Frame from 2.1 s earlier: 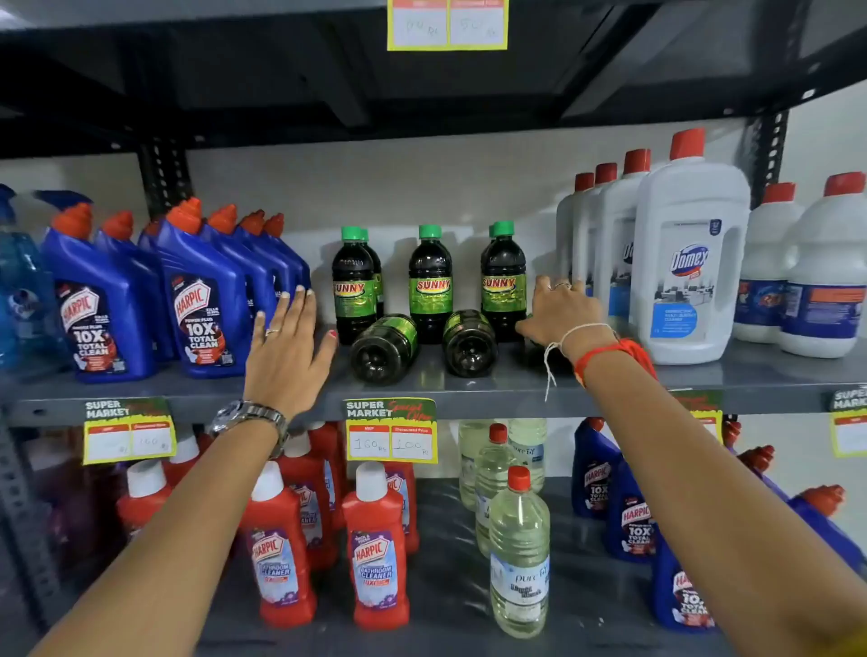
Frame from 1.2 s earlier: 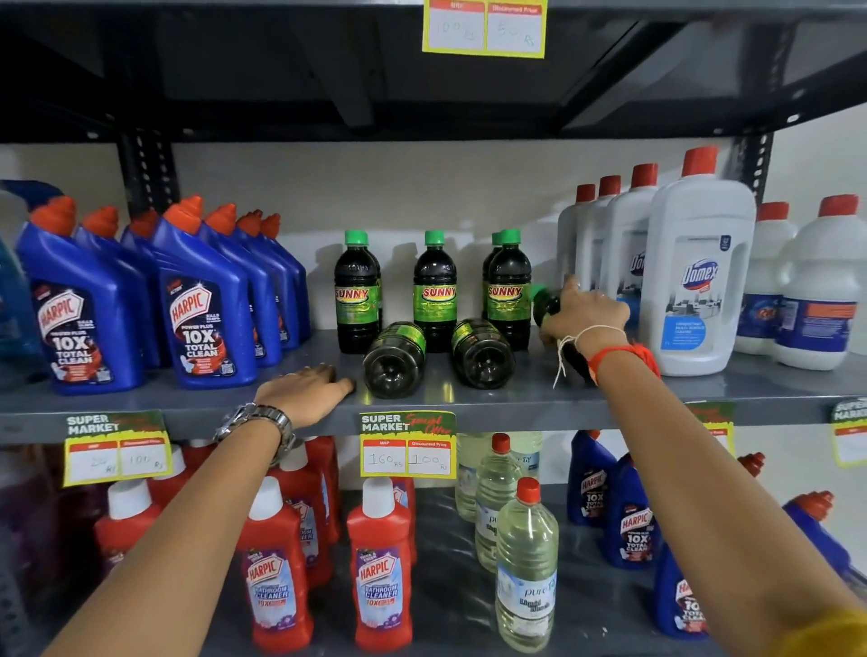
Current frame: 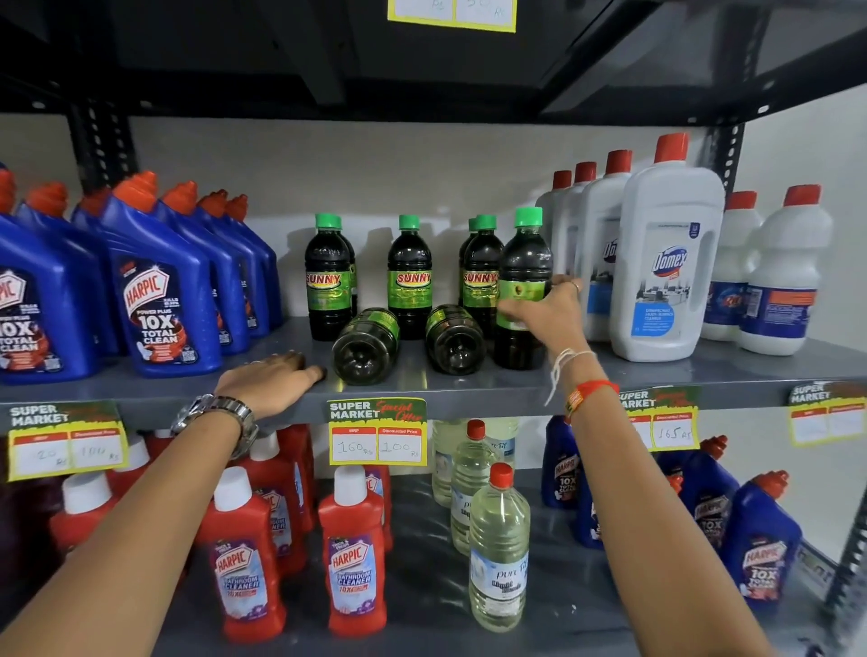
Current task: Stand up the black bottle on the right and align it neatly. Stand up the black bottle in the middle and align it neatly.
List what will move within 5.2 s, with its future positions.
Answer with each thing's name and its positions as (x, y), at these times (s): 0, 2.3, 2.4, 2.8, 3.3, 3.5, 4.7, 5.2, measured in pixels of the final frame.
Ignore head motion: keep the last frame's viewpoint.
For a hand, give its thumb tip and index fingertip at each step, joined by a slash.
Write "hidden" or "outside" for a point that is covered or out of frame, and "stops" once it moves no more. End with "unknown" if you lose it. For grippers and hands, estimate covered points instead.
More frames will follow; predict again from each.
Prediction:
black Sunny bottle with green cap: (454, 339) hidden (454, 341) (431, 261) (425, 293) (425, 292) (438, 291) (436, 288)
left hand: (321, 368)/(308, 367) (320, 368)/(309, 373) (322, 368)/(306, 377) (320, 371)/(311, 370) (313, 374)/(316, 367) (311, 377)/(315, 367) (314, 378)/(312, 375) (303, 377)/(301, 367)

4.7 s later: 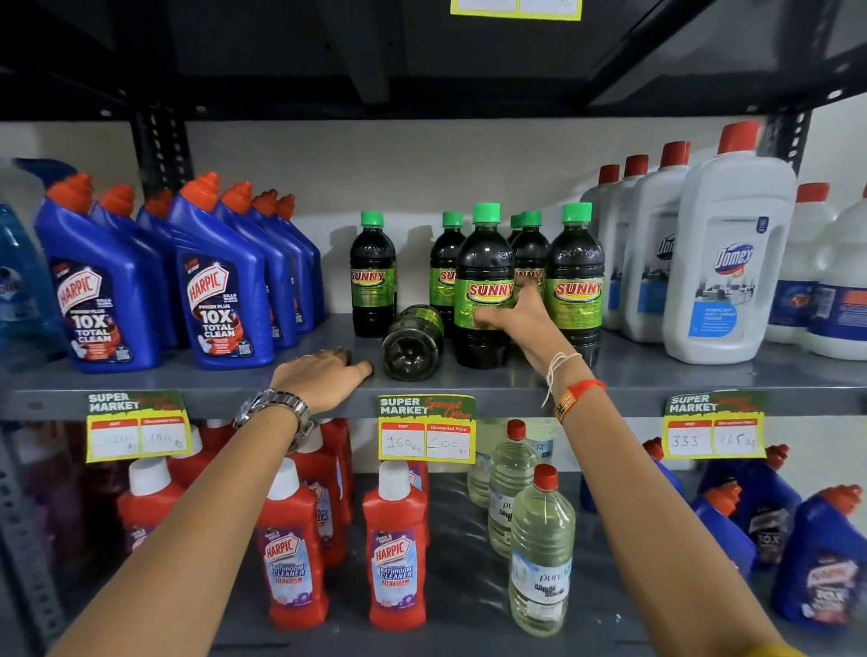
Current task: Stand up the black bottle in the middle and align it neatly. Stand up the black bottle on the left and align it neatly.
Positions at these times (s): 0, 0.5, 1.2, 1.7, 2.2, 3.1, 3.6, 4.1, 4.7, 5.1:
black Sunny bottle with green cap: (484, 289) (484, 285) (484, 285) (484, 285) (484, 285) (484, 285) (484, 285) (484, 285) (483, 288) (460, 286)
black Sunny bottle with green cap: (413, 341) (413, 341) (394, 291) (378, 251) (368, 288) (377, 287) (370, 287) stops
left hand: (364, 373)/(357, 370) (355, 371)/(348, 362) (353, 370)/(331, 373) (355, 367)/(339, 353) (350, 371)/(333, 364) (352, 368)/(335, 365) (352, 368)/(333, 362) (353, 366)/(337, 355) (394, 343)/(364, 333) (388, 334)/(366, 340)
right hand: (467, 324)/(500, 288) (386, 305)/(416, 272) unknown

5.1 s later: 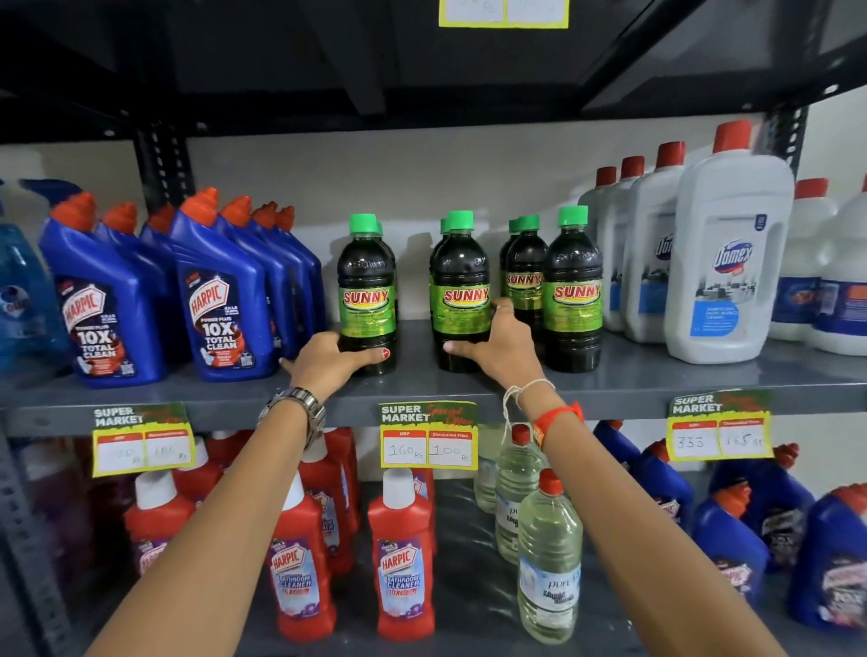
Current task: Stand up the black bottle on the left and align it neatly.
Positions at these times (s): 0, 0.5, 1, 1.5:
left hand: (388, 342)/(366, 348) (380, 343)/(358, 345) (364, 372)/(325, 361) (359, 378)/(330, 391)
right hand: (445, 347)/(490, 310) (441, 346)/(490, 307) (539, 335)/(606, 290) (528, 346)/(576, 313)

